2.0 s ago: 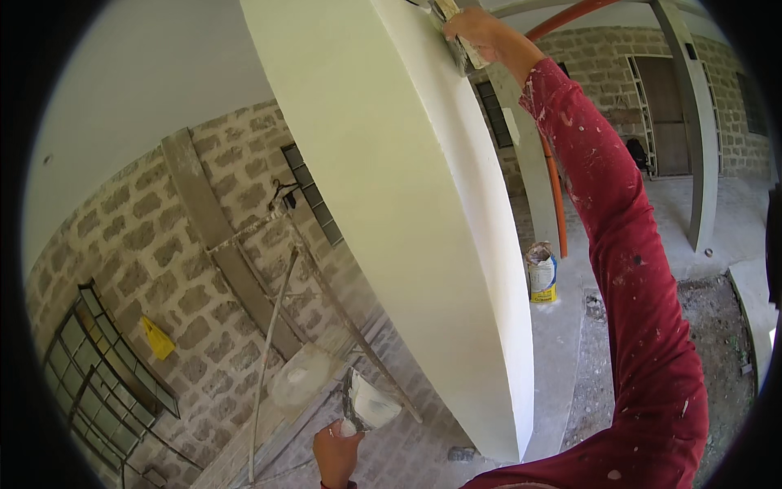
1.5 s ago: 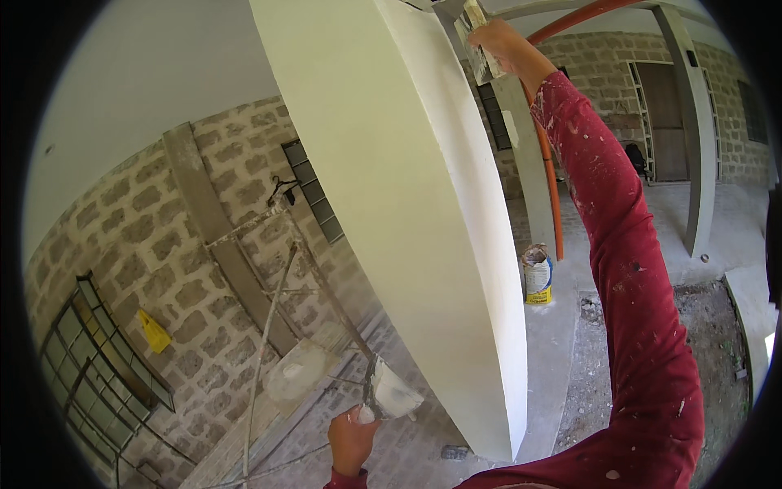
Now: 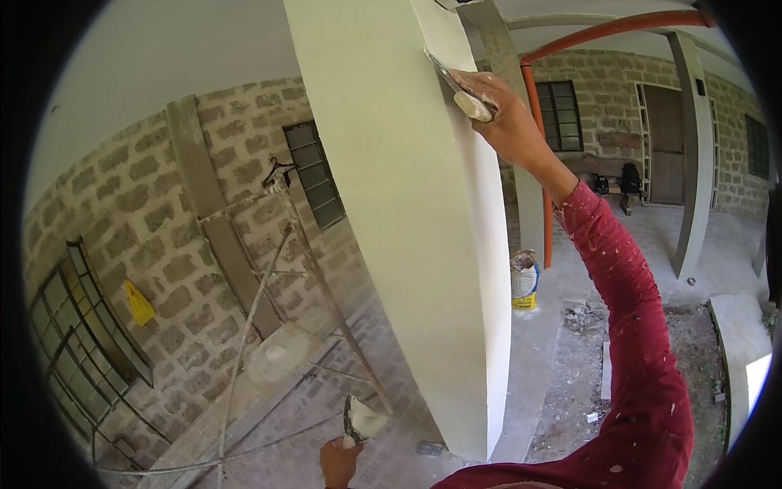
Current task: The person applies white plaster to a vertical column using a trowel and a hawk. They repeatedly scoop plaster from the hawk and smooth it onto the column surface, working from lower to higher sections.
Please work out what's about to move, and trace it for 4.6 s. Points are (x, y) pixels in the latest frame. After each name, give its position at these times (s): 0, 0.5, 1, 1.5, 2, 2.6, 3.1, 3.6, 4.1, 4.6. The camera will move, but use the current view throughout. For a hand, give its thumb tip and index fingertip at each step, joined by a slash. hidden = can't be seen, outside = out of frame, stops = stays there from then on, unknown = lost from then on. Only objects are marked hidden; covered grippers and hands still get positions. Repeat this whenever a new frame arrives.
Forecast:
rectangular wooden-grip scraper: (457, 88) (442, 3) (450, 7) (531, 165) (519, 256) (545, 114) (492, 68) (504, 70) (480, 67) (496, 60)
wide triangular putty knife: (362, 422) (373, 415) (366, 408) (382, 377) (417, 311) (398, 279) (375, 383) (369, 388) (350, 424) (367, 389)
left hand: (363, 445)/(348, 444) (373, 438)/(358, 437) (369, 435)/(356, 434) (371, 404)/(358, 395) (380, 343)/(369, 332) (370, 320)/(355, 300) (369, 411)/(357, 406) (368, 415)/(357, 411) (349, 444)/(348, 443) (368, 415)/(358, 412)
right hand: (472, 107)/(454, 68) (458, 28)/(453, 13) (461, 16)/(452, 5) (521, 191)/(512, 146) (523, 282)/(509, 246) (542, 131)/(536, 121) (485, 66)/(493, 68) (494, 63)/(502, 70) (470, 70)/(480, 73) (490, 58)/(495, 62)

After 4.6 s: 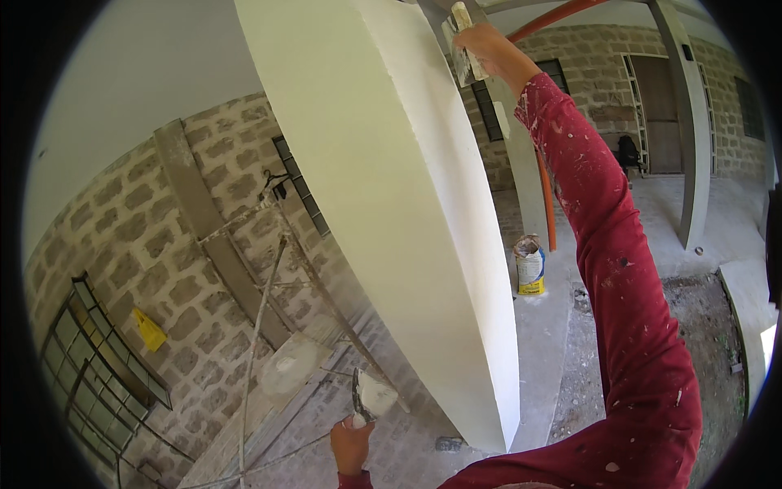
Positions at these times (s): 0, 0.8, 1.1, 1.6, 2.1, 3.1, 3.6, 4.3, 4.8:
rectangular wooden-grip scraper: (463, 45) (470, 349) (503, 299) (469, 321) (538, 126) (444, 84) (461, 59) (464, 56) (471, 69)
wide triangular putty knife: (370, 396) (388, 341) (411, 339) (423, 346) (376, 310) (376, 417) (379, 425) (374, 412) (371, 418)
left hand: (372, 422)/(364, 419) (372, 381)/(360, 369) (368, 371)/(355, 355) (375, 358)/(363, 347) (336, 348)/(324, 334) (379, 443)/(361, 442) (380, 448)/(371, 450) (379, 436)/(367, 440) (376, 440)/(365, 444)
right hand: (455, 44)/(463, 47) (481, 364)/(449, 354) (516, 315)/(490, 295) (498, 327)/(464, 313) (536, 150)/(528, 139) (450, 106)/(461, 104) (452, 61)/(461, 61) (458, 51)/(467, 55) (469, 70)/(474, 73)

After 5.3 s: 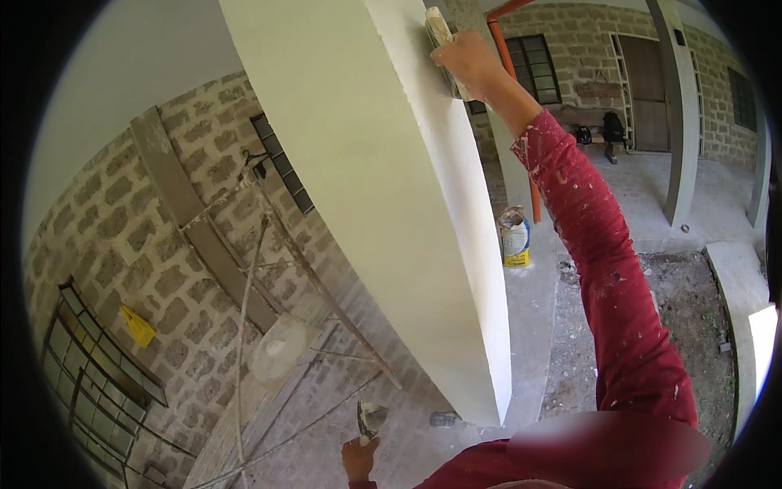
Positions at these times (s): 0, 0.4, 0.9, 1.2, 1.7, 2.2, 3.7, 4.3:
rectangular wooden-grip scraper: (445, 54) (477, 56) (493, 86) (461, 320) (491, 282) (455, 22) (454, 39) (475, 242)
wide triangular putty knife: (370, 419) (376, 394) (387, 365) (402, 307) (358, 273) (400, 359) (386, 391) (394, 332)
left hand: (379, 439)/(370, 445) (381, 417)/(370, 422) (382, 395)/(365, 390) (385, 352)/(373, 338) (334, 315)/(315, 306) (388, 391)/(377, 382) (388, 416)/(373, 415) (379, 368)/(361, 360)
right hand: (434, 61)/(447, 64) (467, 53)/(473, 60) (479, 151)/(484, 141) (482, 330)/(449, 321) (507, 273)/(482, 258) (444, 23)/(454, 25) (449, 36)/(453, 39) (466, 270)/(449, 219)

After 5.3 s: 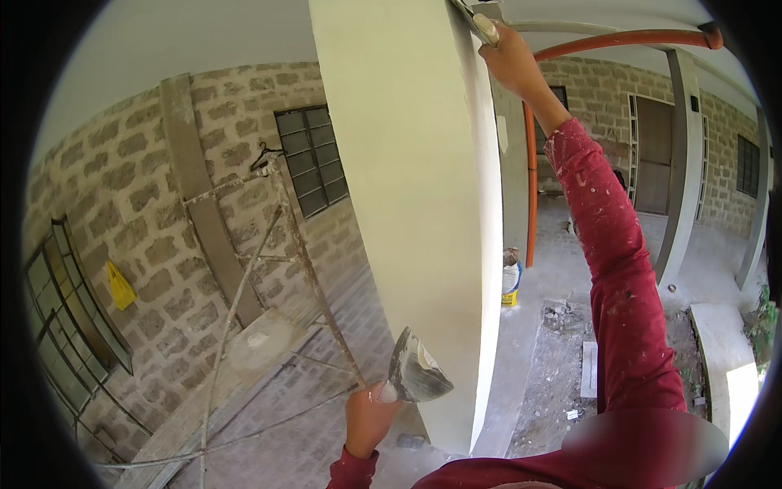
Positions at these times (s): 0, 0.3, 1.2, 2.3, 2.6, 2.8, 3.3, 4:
rectangular wooden-grip scraper: (474, 21) (530, 181) outside (522, 263) (499, 20) (480, 12) (515, 216) (467, 371)
wide triangular putty knife: (414, 372) (396, 377) (466, 405) (409, 352) (448, 368) (434, 379) (395, 398) (414, 366)
left hand: (403, 401)/(393, 392) (385, 404)/(375, 394) (447, 429)/(438, 421) (398, 383)/(389, 366) (428, 395)/(417, 377) (417, 406)/(408, 393) (384, 422)/(372, 415) (386, 393)/(375, 389)
right hand: (484, 49)/(483, 33) (523, 202)/(518, 167) outside (531, 280)/(513, 244) (507, 47)/(498, 18) (485, 29)/(474, 3) (513, 227)/(505, 192) (485, 382)/(461, 367)

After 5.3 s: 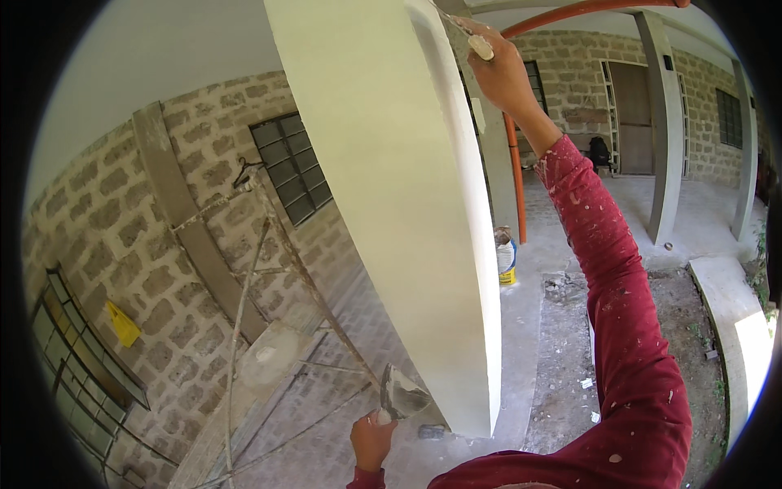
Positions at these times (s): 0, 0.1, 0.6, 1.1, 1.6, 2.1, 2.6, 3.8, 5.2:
rectangular wooden-grip scraper: (466, 34) (448, 21) (498, 191) (498, 167) (393, 13) (446, 308) (517, 95) (486, 280) (373, 454)
wide triangular putty knife: (400, 395) (404, 390) (408, 377) (407, 322) (460, 387) (444, 369) (431, 362) (406, 357) (327, 440)
left hand: (397, 422)/(384, 417) (401, 419)/(388, 414) (399, 401)/(385, 394) (399, 353)/(387, 342) (450, 413)/(441, 405) (429, 399)/(418, 387) (416, 393)/(408, 377) (392, 370)/(379, 359) (314, 464)/(305, 460)
right hand: (471, 57)/(458, 26) (457, 43)/(443, 13) (492, 210)/(487, 170) (514, 188)/(486, 153) (432, 11)/outside (469, 332)/(430, 301) (520, 120)/(504, 82) (500, 301)/(485, 274) (386, 451)/(361, 448)

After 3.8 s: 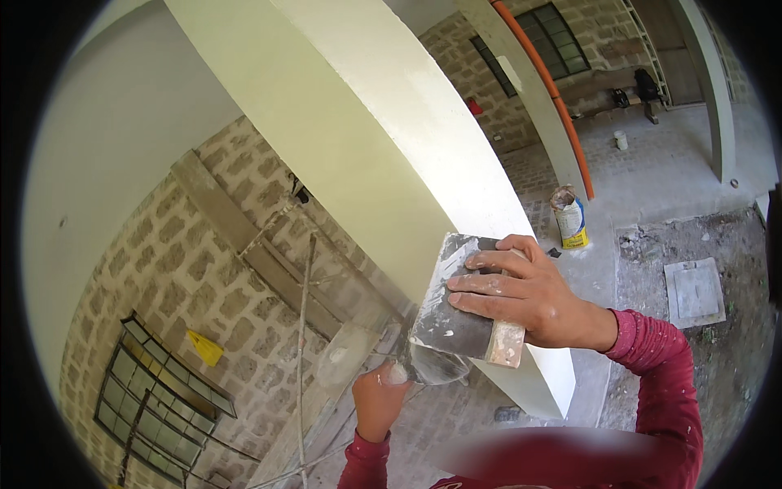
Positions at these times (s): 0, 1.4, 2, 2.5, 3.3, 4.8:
rectangular wooden-grip scraper: (468, 300) (397, 454) (465, 437) (390, 367) (351, 348) (345, 350)
wide triangular putty knife: (428, 364) (367, 439) (367, 478) (341, 430) (289, 421) (313, 411)
left hand: (412, 379)/(400, 368) (355, 459)/(348, 455) outside (339, 445)/(337, 445) (291, 426)/(290, 425) (313, 421)/(313, 420)
right hand: (494, 319)/(459, 297) (410, 453)/(387, 449) (469, 449)/(464, 442) (389, 370)/(390, 366) (358, 348)/(348, 349) (351, 350)/(343, 352)

